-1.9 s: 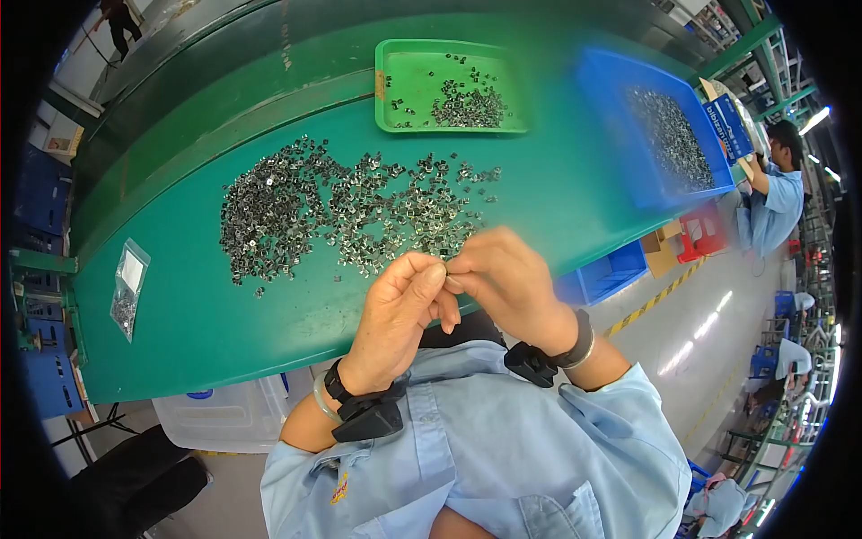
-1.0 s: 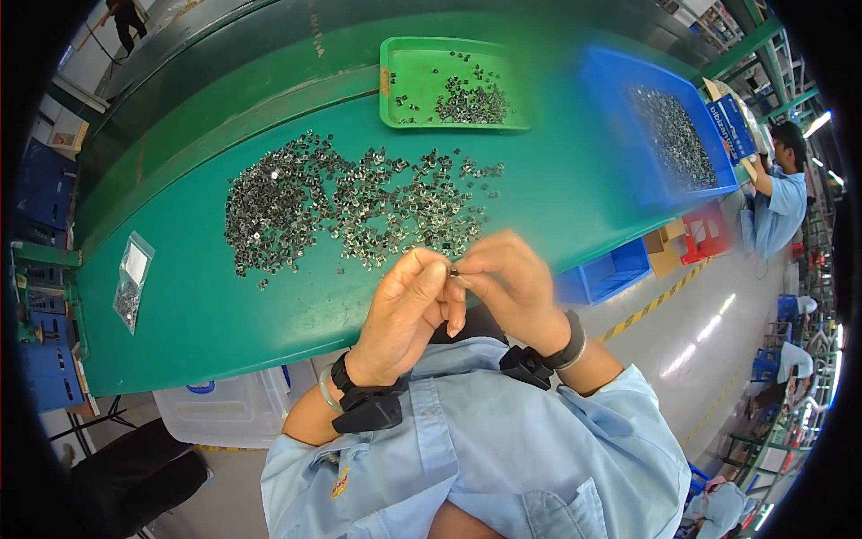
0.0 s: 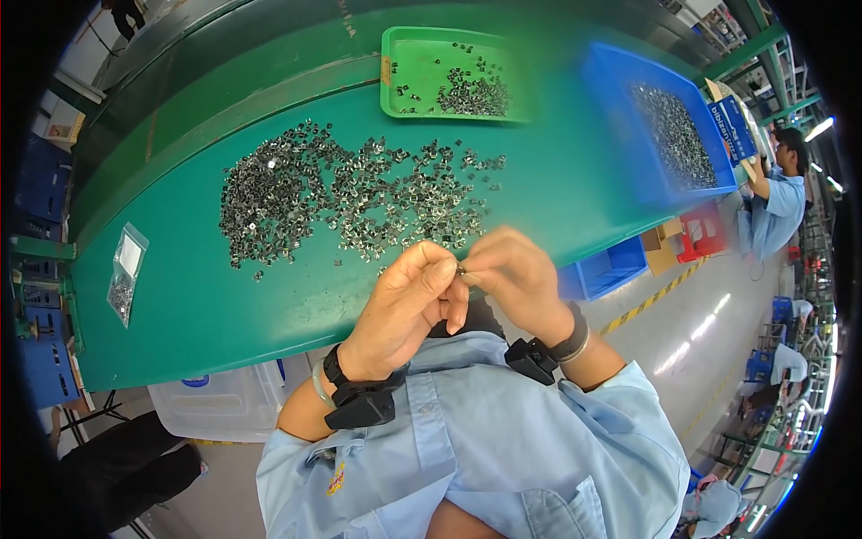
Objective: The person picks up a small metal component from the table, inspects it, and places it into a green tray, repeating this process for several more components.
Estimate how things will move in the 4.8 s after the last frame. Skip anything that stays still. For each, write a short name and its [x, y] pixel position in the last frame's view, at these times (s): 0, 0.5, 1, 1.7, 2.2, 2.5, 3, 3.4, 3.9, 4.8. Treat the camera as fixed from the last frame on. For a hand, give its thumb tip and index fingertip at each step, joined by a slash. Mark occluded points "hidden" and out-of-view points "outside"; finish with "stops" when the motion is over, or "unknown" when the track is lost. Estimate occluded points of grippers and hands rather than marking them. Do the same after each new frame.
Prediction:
small dark metal component: [461, 269] [472, 231] [498, 121] [526, 102] stops
small dark metal component: hidden hidden hidden hidden [478, 226] [474, 237] [458, 255] [460, 263] [470, 269] [470, 277]
left hand: [443, 259]/[451, 269] [440, 250]/[456, 255] [438, 262]/[453, 259] [435, 255]/[451, 252] [464, 233]/[479, 229] [454, 238]/[469, 240] [445, 252]/[459, 255] [446, 259]/[456, 266] [459, 266]/[459, 276] [455, 271]/[457, 279]
right hand: [464, 278]/[472, 268] [477, 245]/[482, 236] [514, 129]/[510, 118] [519, 177]/[514, 149] [484, 237]/[478, 176] [478, 249]/[475, 216] [472, 263]/[475, 251] [467, 275]/[475, 264] [475, 280]/[478, 270] [471, 283]/[476, 276]

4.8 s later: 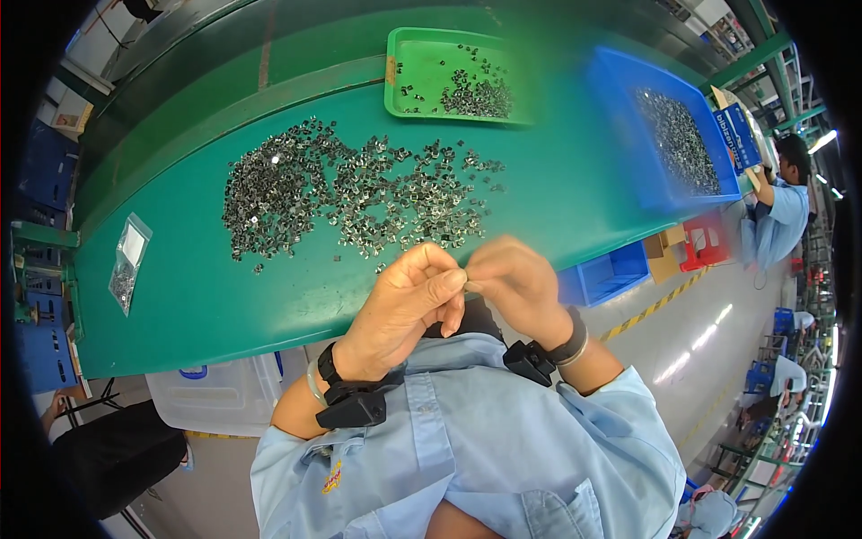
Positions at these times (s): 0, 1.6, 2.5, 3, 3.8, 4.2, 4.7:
small dark metal component: hidden [499, 192] [448, 250] [454, 255] [450, 259] [453, 269] [458, 266]
right hand: [467, 282]/[473, 275] [515, 198]/[515, 186] [459, 259]/[439, 200] [469, 262]/[469, 247] [460, 268]/[461, 254] [455, 281]/[460, 265] [462, 274]/[468, 263]

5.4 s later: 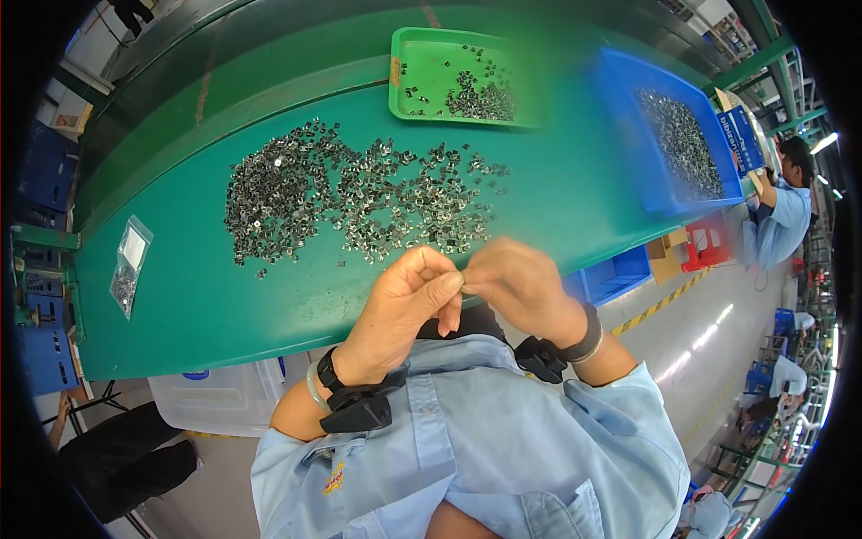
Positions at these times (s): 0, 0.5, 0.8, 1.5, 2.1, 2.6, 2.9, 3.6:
small dark metal component: [463, 279] [463, 281] [463, 285] [467, 286] [464, 290] [470, 296] [468, 292] [470, 288]

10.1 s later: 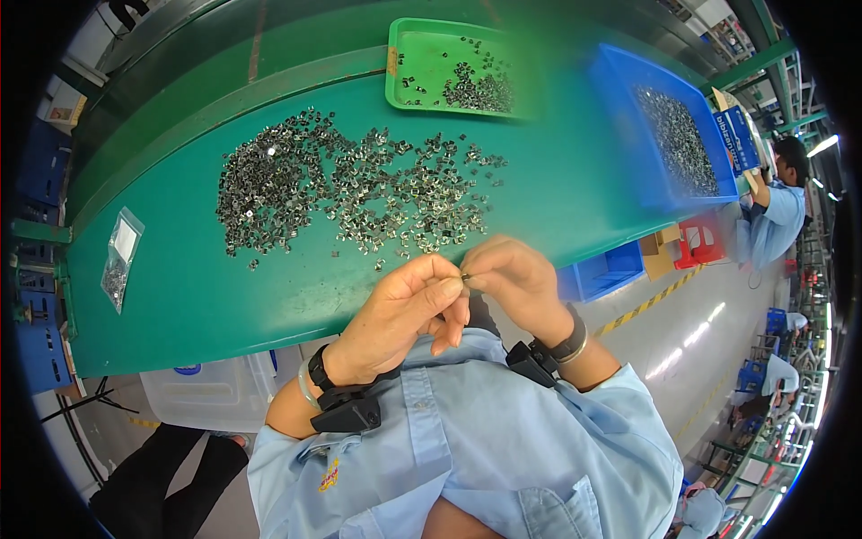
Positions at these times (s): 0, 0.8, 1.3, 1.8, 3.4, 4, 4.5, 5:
small dark metal component: [465, 278] [485, 258] hidden hidden hidden hidden hidden hidden
small dark metal component: hidden hidden hidden [501, 164] [509, 192] [467, 246] [446, 291] [446, 299]
left hand: [451, 278]/[457, 293] [444, 268]/[454, 278] [423, 269]/[436, 274] [433, 285]/[444, 291] unknown

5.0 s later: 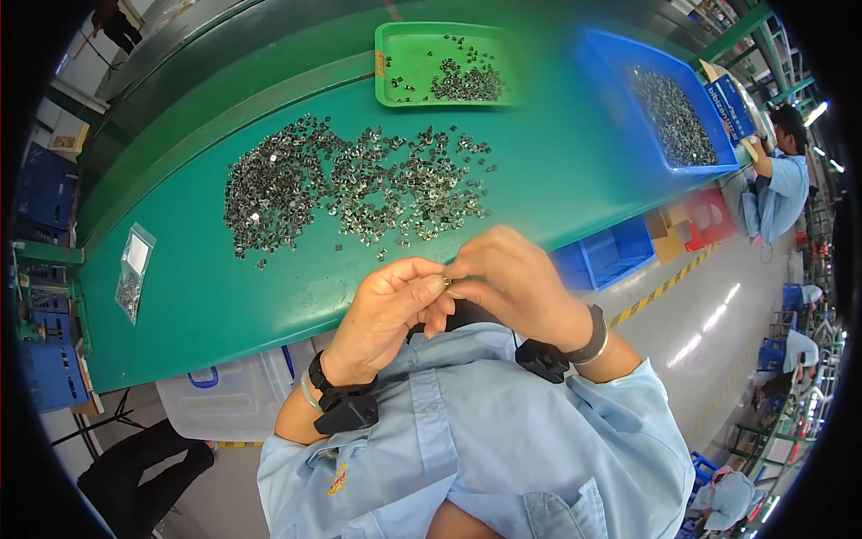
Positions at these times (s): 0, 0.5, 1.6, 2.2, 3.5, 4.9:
small dark metal component: [447, 282] [457, 276] [470, 269] [469, 275] [471, 272] hidden
left hand: [433, 278]/[447, 276] [443, 275]/[457, 276] [456, 268]/[462, 273] [449, 266]/[462, 270] [453, 260]/[464, 273] [449, 247]/[462, 247]
right hand: [456, 290]/[459, 273] [471, 283]/[474, 272] [478, 279]/[481, 267] [475, 278]/[480, 267] [476, 276]/[480, 268] [478, 254]/[479, 238]

